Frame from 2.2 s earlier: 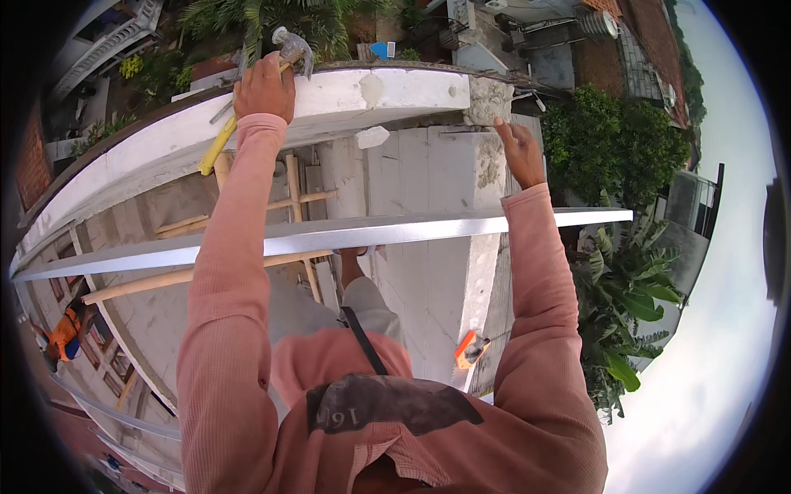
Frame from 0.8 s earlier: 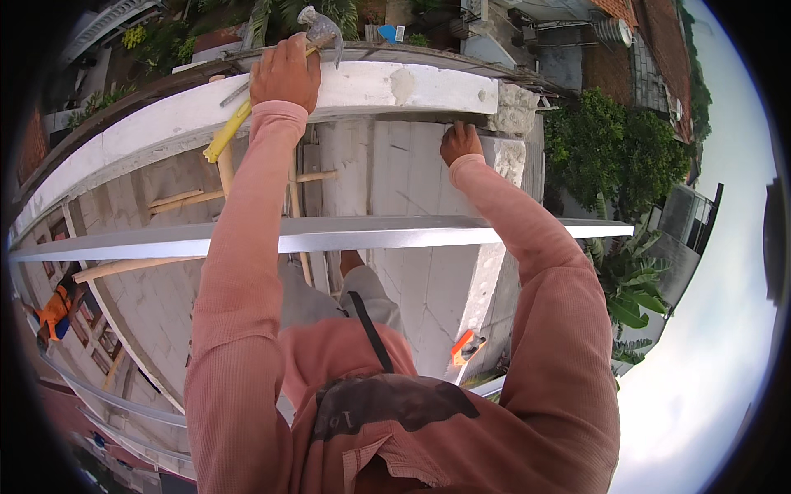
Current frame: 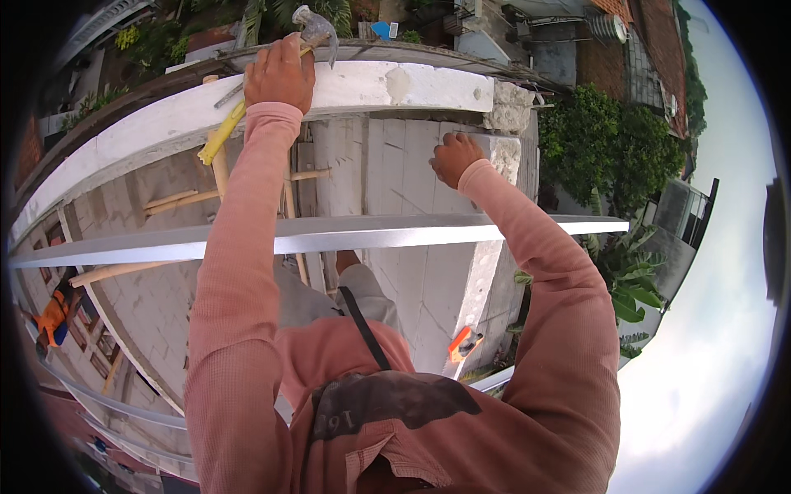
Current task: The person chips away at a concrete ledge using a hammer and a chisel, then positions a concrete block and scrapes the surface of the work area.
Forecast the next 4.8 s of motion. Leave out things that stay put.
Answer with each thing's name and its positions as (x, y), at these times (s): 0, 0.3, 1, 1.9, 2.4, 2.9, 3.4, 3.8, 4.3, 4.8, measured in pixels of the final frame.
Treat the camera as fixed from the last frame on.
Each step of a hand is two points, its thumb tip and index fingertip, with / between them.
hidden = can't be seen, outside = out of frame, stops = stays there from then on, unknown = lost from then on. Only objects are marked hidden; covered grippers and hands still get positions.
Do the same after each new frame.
claw hammer with yellow handle: (250, 99) (250, 92) hidden (616, 285) (615, 273) (616, 271) (609, 266) (560, 194) (553, 190) (598, 209)
thin metal chisel: (231, 95) (228, 92) hidden (494, 105) (494, 126) (515, 112) (525, 129) (526, 128) (522, 126) (519, 120)
left hand: (305, 55)/(296, 37) (301, 52)/(291, 34) outside (514, 93)/(496, 83) (499, 136)/(489, 118) (524, 120)/(520, 101) (516, 140)/(509, 133) (515, 138)/(512, 133) (510, 136)/(507, 132) (505, 129)/(501, 120)
right hand: (436, 160)/(443, 157) (410, 229)/(416, 226) (389, 228)/(412, 189) (582, 296)/(579, 286) (579, 294)/(575, 285) (580, 293)/(572, 286) (586, 286)/(576, 274) (548, 224)/(537, 228) (551, 220)/(541, 226) (580, 232)/(562, 228)

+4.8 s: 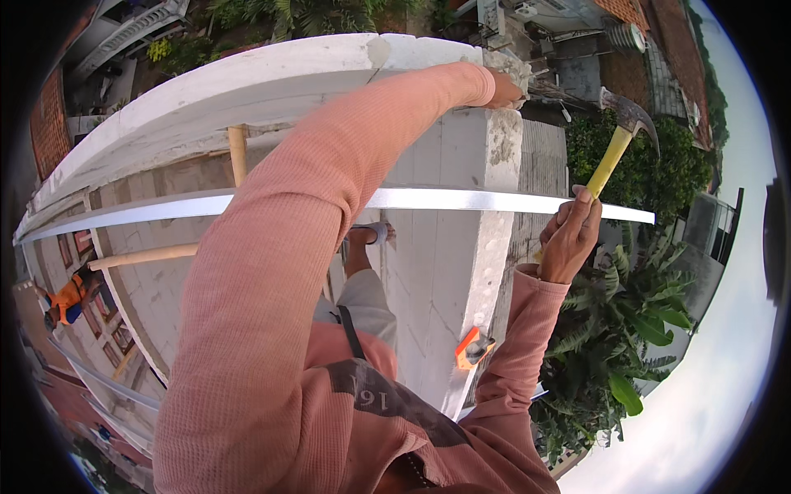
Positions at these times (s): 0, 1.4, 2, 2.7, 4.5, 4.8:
claw hammer with yellow handle: (608, 164) (602, 180) (577, 129) (287, 89) (348, 105) (350, 103)
thin metal chisel: (522, 98) (448, 101) hidden hidden hidden hidden
left hand: (507, 106)/(505, 99) (448, 112)/(440, 99) (386, 107)/(394, 108) (446, 100)/(431, 98) (442, 127)/(438, 126) (438, 119)/(435, 121)
right hand: (590, 192)/(571, 192) (589, 208)/(572, 209) (574, 176)/(564, 185) (327, 80)/(294, 66) (371, 97)/(365, 98) (376, 93)/(367, 92)

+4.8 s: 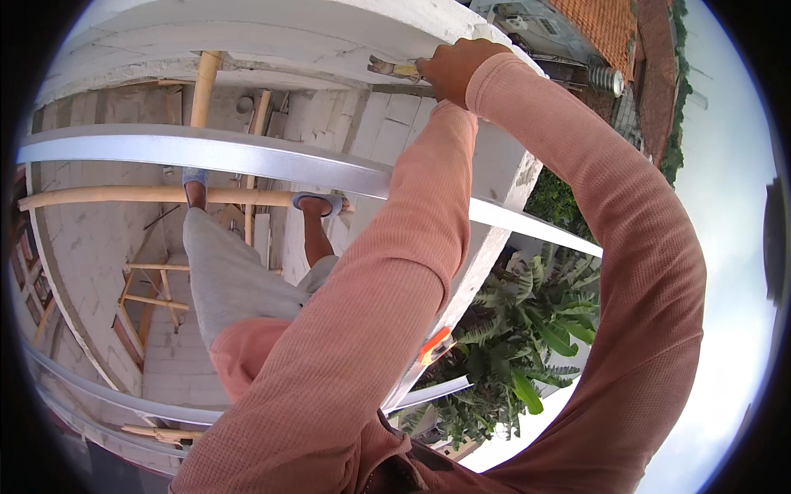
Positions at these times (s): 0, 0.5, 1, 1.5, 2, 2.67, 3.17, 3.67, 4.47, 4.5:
claw hammer with yellow handle: (413, 73) (588, 100) (579, 121) (543, 107) (544, 109) (551, 112) (553, 108) (556, 113) stops
thin metal chisel: hidden (402, 75) (415, 85) (427, 94) (423, 106) (448, 110) (431, 96) (453, 114) (442, 109) (441, 109)
left hand: (460, 115)/(452, 115) (438, 74)/(438, 78) (434, 85)/(439, 89) (410, 80)/(416, 82) (393, 88)/(398, 96) (441, 113)/(423, 109) (430, 103)/(421, 94) (452, 117)/(427, 116) (433, 114)/(410, 117) (436, 114)/(412, 118)
right hand: (454, 77)/(435, 69) (619, 172)/(619, 143) (567, 130)/(552, 144) (531, 113)/(525, 131) (530, 120)/(524, 136) (535, 121)/(530, 140) (537, 119)/(532, 142) stops

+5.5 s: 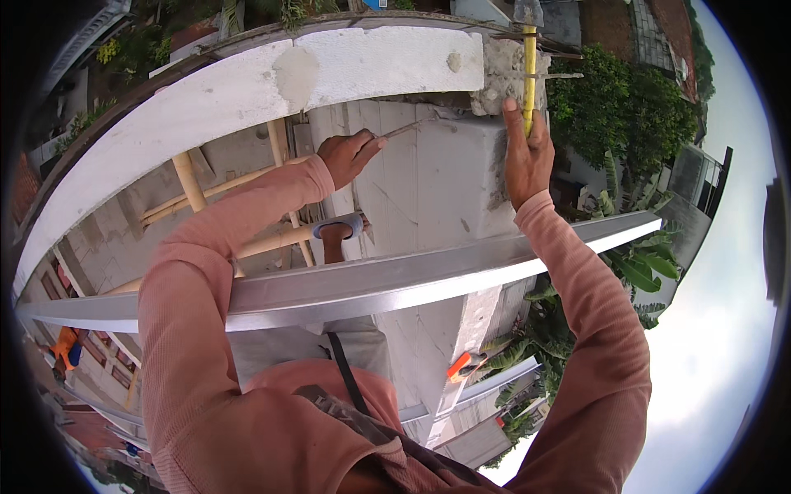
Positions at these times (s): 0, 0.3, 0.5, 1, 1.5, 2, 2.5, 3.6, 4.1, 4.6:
claw hammer with yellow handle: (530, 77) (523, 72) (524, 72) (524, 71) (523, 70) (521, 66) (520, 69) (524, 70) (519, 63) (518, 71)
thin metal chisel: (392, 133) (404, 130) (391, 115) (382, 117) (381, 119) (380, 113) (365, 116) (391, 121) (398, 114) (425, 115)
left hand: (377, 143)/(365, 146) (388, 141)/(373, 140) (387, 126)/(367, 122) (373, 128)/(361, 121) (370, 129)/(356, 128) (382, 119)/(364, 120) (360, 126)/(351, 123) (386, 129)/(375, 127) (394, 120)/(381, 141) (427, 131)/(421, 133)

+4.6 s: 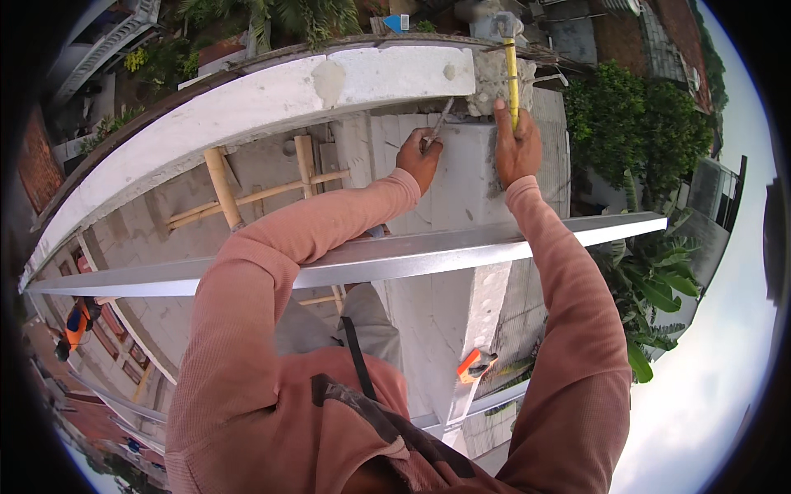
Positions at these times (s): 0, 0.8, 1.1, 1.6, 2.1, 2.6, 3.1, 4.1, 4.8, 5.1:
claw hammer with yellow handle: (513, 82) (512, 82) (510, 80) (512, 80) (512, 78) (519, 82) (516, 82) (644, 184) (644, 268) (643, 216)
thin metal chisel: (439, 125) (450, 163) (444, 158) (446, 159) (413, 125) (454, 132) (458, 142) (422, 212) (548, 242) (570, 257)
left hand: (441, 139)/(436, 141) (441, 111)/(440, 115) (441, 112)/(440, 116) (447, 110)/(441, 114) (431, 140)/(422, 138) (451, 143)/(447, 120) (454, 160)/(464, 123) (429, 175)/(448, 170) (545, 217)/(556, 239) (542, 250)/(539, 212)
right hand: (498, 104)/(506, 127) (493, 102)/(504, 123) (495, 104)/(504, 126) (497, 103)/(505, 127) (497, 101)/(504, 127) (503, 106)/(509, 130) (501, 104)/(507, 130) (614, 208)/(598, 217) (596, 286)/(594, 282) (599, 265)/(602, 260)

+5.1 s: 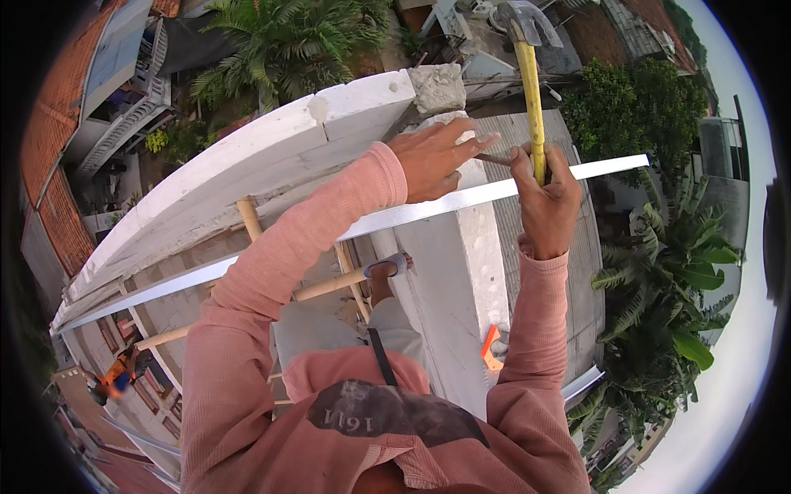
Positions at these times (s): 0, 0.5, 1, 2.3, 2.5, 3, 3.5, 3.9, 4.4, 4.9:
claw hammer with yellow handle: (533, 105) (645, 154) (654, 184) (508, 131) (633, 122) (583, 137) (607, 171) (628, 163) (565, 81) (620, 81)
thin metal chisel: (493, 159) (458, 62) (463, 62) (470, 87) (465, 83) (449, 79) (471, 60) stops
left hand: (474, 166)/(469, 147) (462, 74)/(455, 69) (467, 76)/(464, 71) (470, 94)/(466, 87) (468, 96)/(466, 85) (451, 97)/(443, 94) (474, 78)/(466, 75) (473, 80)/(466, 76) stops
right hand: (519, 156)/(525, 155) (620, 171)/(597, 177) (624, 210)/(615, 193) (506, 162)/(518, 151) (574, 141)/(577, 131) (560, 160)/(563, 149) (590, 194)/(579, 182) (619, 183)/(604, 168) (559, 109)/(563, 109) (592, 104)/(592, 109)

